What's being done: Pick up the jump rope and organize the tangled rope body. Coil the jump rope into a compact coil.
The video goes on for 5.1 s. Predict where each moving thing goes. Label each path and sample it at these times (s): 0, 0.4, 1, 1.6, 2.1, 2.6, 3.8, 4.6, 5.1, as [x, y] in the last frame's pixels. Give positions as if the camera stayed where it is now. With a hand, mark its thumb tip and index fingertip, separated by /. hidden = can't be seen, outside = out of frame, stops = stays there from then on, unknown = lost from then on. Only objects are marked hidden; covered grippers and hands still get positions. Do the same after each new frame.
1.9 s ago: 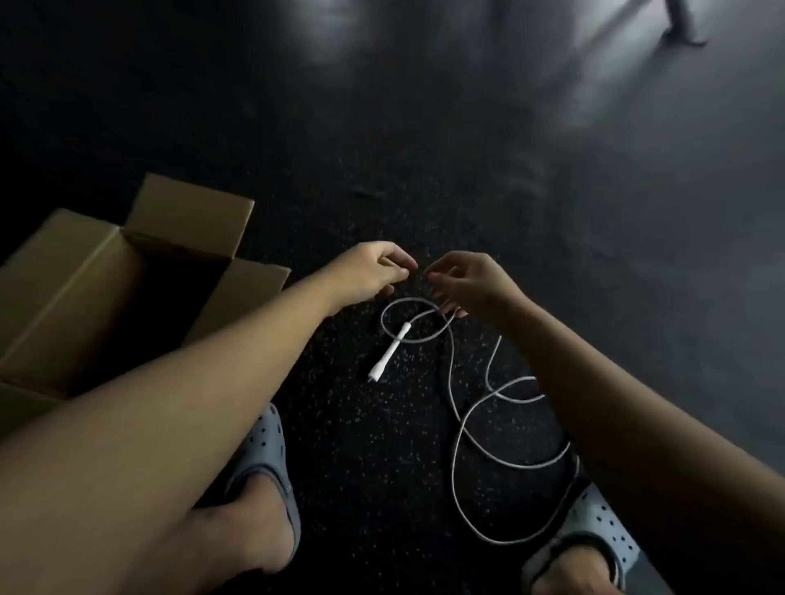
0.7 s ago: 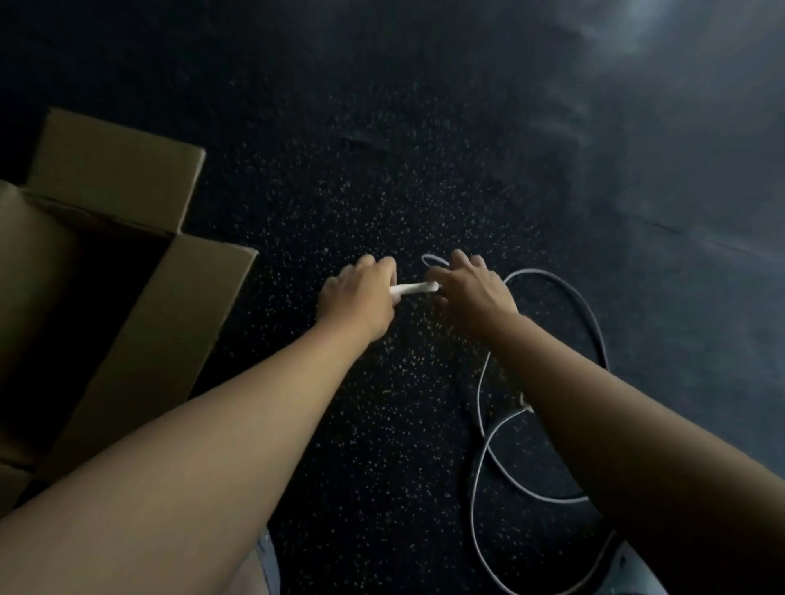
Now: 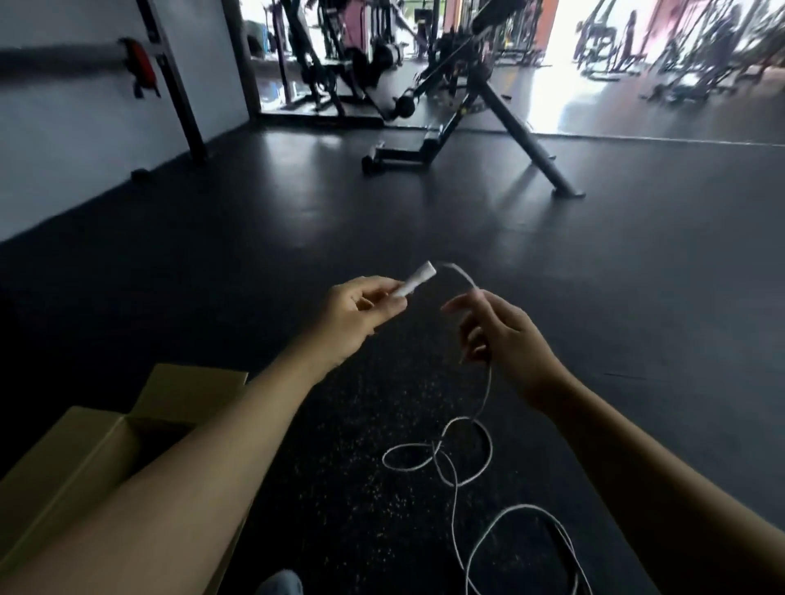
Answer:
gray jump rope with white handle: [460, 420] [430, 300] [433, 241] [465, 226] [492, 107] [525, 70] [531, 38] [518, 242] [573, 195]
left hand: [405, 295]/[412, 285] [400, 233]/[410, 230] [420, 229]/[412, 150] [477, 93]/[493, 130] [359, 42]/[406, 56] [388, 39]/[365, 42] outside/[462, 20] [576, 234]/[590, 44] [594, 126]/[561, 133]
right hand: [471, 291]/[445, 311] [453, 286]/[424, 287] [450, 224]/[422, 237] [588, 143]/[546, 159] [552, 201]/[503, 194] [603, 133]/[555, 119] [562, 99]/[519, 108] [526, 134]/[554, 187] outside/[596, 131]

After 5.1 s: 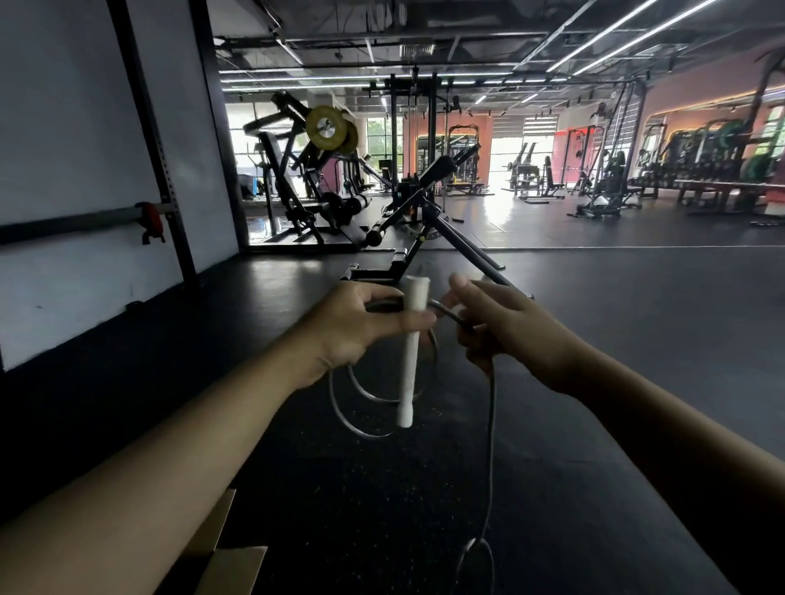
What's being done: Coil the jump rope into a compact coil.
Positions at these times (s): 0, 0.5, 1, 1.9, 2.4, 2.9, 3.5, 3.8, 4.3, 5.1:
gray jump rope with white handle: [410, 356] [395, 292] [394, 327] [400, 323] [406, 337] [403, 372] [383, 255] [383, 227] [390, 257] [376, 394]
left hand: [429, 320]/[424, 317] [352, 255]/[373, 274] [392, 291]/[379, 252] [341, 235]/[371, 271] [363, 305]/[362, 290] [461, 362]/[455, 273] [349, 204]/[350, 226] [336, 200]/[353, 217] [346, 247]/[350, 252] [424, 317]/[385, 323]
right hand: [450, 276]/[438, 316] [443, 291]/[415, 323] [422, 295]/[429, 339] [439, 307]/[406, 320] [438, 318]/[442, 331] [414, 312]/[432, 311] [449, 254]/[436, 296] [437, 233]/[395, 263] [441, 235]/[428, 275] [417, 284]/[449, 323]

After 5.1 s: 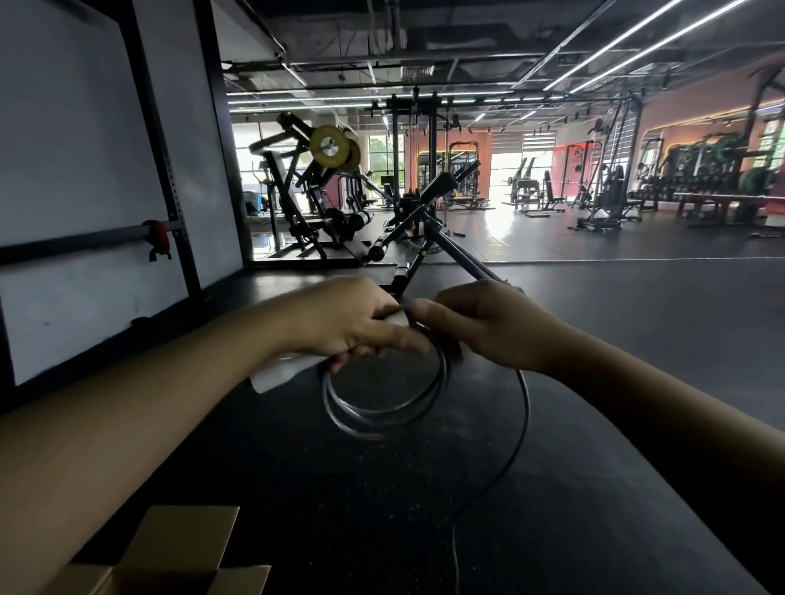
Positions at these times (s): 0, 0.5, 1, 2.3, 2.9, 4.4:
gray jump rope with white handle: [380, 411] [398, 303] [386, 264] [408, 368] [409, 283] [424, 252]
left hand: [426, 337]/[388, 342] [358, 245]/[363, 292] [350, 257]/[369, 287] [450, 355]/[449, 311] [388, 237]/[386, 252] [402, 188]/[391, 230]
right hand: [418, 305]/[449, 342] [453, 278]/[429, 349] [423, 295]/[412, 317] [424, 311]/[430, 307] [448, 263]/[440, 310] [521, 193]/[465, 257]

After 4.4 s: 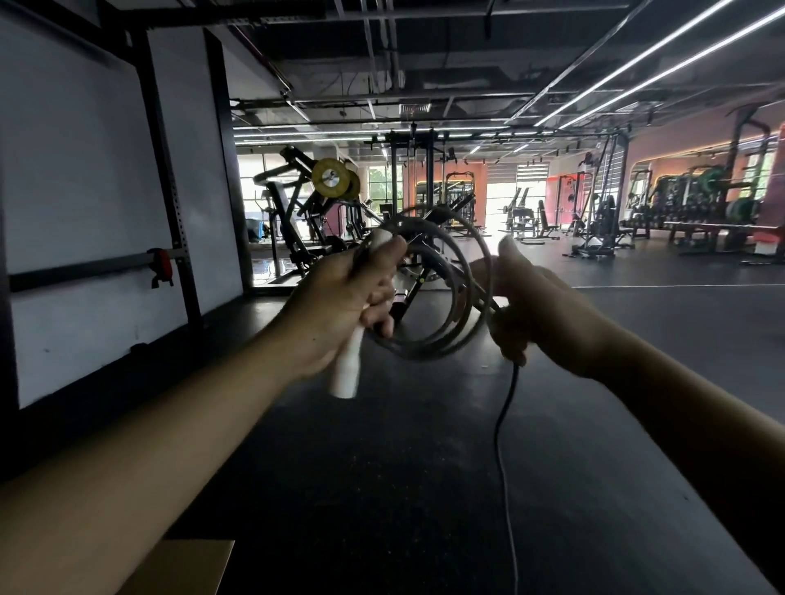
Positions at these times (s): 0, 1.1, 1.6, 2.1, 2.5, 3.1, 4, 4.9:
gray jump rope with white handle: [417, 294] [408, 362] [420, 364] [419, 247] [424, 263] [437, 386] [402, 224] [400, 355]
left hand: [397, 240]/[388, 276] [444, 350]/[457, 238] [458, 331]/[456, 306] [370, 211]/[391, 241] [380, 245]/[395, 264] [447, 333]/[416, 341] [363, 216]/[396, 254] [445, 339]/[447, 291]
right hand: [499, 247]/[454, 297] [431, 310]/[452, 320] [444, 261]/[444, 272] [462, 238]/[420, 277] [472, 247]/[450, 283] [409, 288]/[417, 314] [427, 253]/[412, 280] [421, 296]/[421, 279]

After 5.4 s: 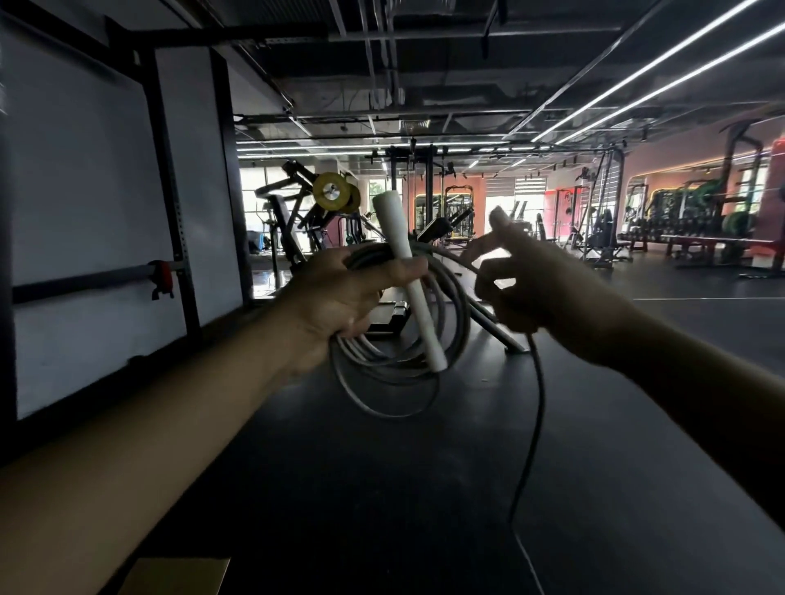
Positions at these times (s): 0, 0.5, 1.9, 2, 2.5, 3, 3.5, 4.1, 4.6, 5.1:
gray jump rope with white handle: [417, 307] [420, 261] [398, 246] [399, 246] [400, 313] [403, 374] [421, 276] [410, 275] [429, 364] [413, 243]
left hand: [427, 275]/[416, 280] [383, 234]/[404, 262] [356, 226]/[396, 261] [366, 226]/[402, 261] [390, 277]/[378, 239] [447, 347]/[451, 291] [402, 220]/[399, 225] [361, 248]/[361, 259] [464, 313]/[437, 311] [388, 188]/[386, 224]
right hand: [481, 214]/[448, 275] [446, 251]/[435, 290] [437, 265]/[425, 298] [432, 263]/[424, 294] [438, 296]/[443, 294] [411, 297]/[423, 267] [470, 226]/[424, 267] [439, 248]/[431, 288] [407, 266]/[413, 252] [457, 215]/[438, 281]

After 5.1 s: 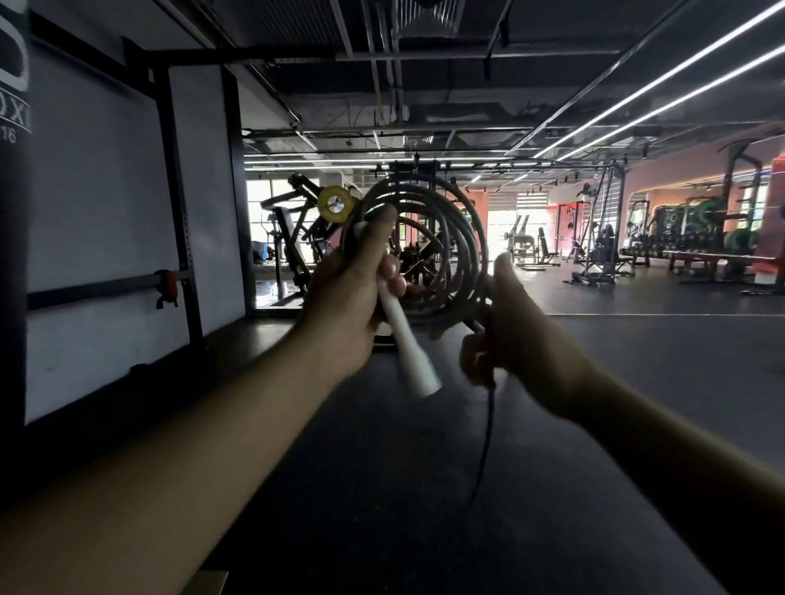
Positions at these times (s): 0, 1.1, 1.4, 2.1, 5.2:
gray jump rope with white handle: [417, 264] [393, 352] [404, 366] [423, 266] [411, 321]
left hand: [394, 213]/[392, 246] [461, 347]/[457, 232] [448, 352]/[452, 306] [419, 234]/[414, 246] [418, 282]/[415, 280]
right hand: [458, 240]/[441, 300] [420, 301]/[424, 294] [426, 329]/[427, 319] [458, 258]/[426, 295] [470, 265]/[447, 292]

